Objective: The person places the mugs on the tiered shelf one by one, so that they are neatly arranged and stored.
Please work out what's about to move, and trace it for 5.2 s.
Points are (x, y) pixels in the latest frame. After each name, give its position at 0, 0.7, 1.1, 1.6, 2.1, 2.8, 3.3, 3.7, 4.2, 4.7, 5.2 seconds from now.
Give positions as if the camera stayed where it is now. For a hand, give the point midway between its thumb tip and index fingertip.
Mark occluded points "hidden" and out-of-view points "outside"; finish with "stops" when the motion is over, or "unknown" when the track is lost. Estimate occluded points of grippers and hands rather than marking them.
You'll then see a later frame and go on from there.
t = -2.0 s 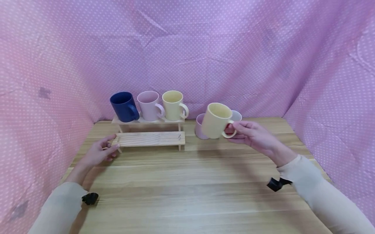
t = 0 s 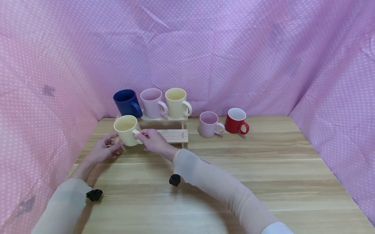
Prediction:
pink mug: (208, 124) (208, 124) (208, 124) (208, 124) (208, 124) (209, 124) (208, 124) (208, 126) (206, 131) (204, 132) (178, 134)
right hand: (132, 136) (133, 136) (160, 130) (219, 126) (223, 125) (216, 127) (216, 127) (214, 131) (212, 134) (213, 137) (190, 139)

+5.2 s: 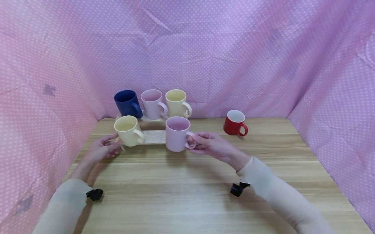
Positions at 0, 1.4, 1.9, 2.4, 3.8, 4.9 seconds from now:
pink mug: (178, 135) (152, 130) stops
right hand: (189, 140) (160, 137) (160, 135) (170, 131) (248, 122) (240, 129)

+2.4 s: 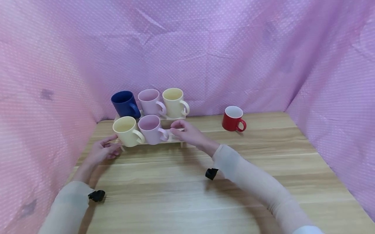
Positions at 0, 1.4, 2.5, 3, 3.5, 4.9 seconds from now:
red mug with white interior: (233, 118) (233, 118) (232, 119) (233, 118) (234, 121) (177, 127)
right hand: (168, 130) (245, 117) (239, 125) (239, 126) (237, 128) (184, 132)

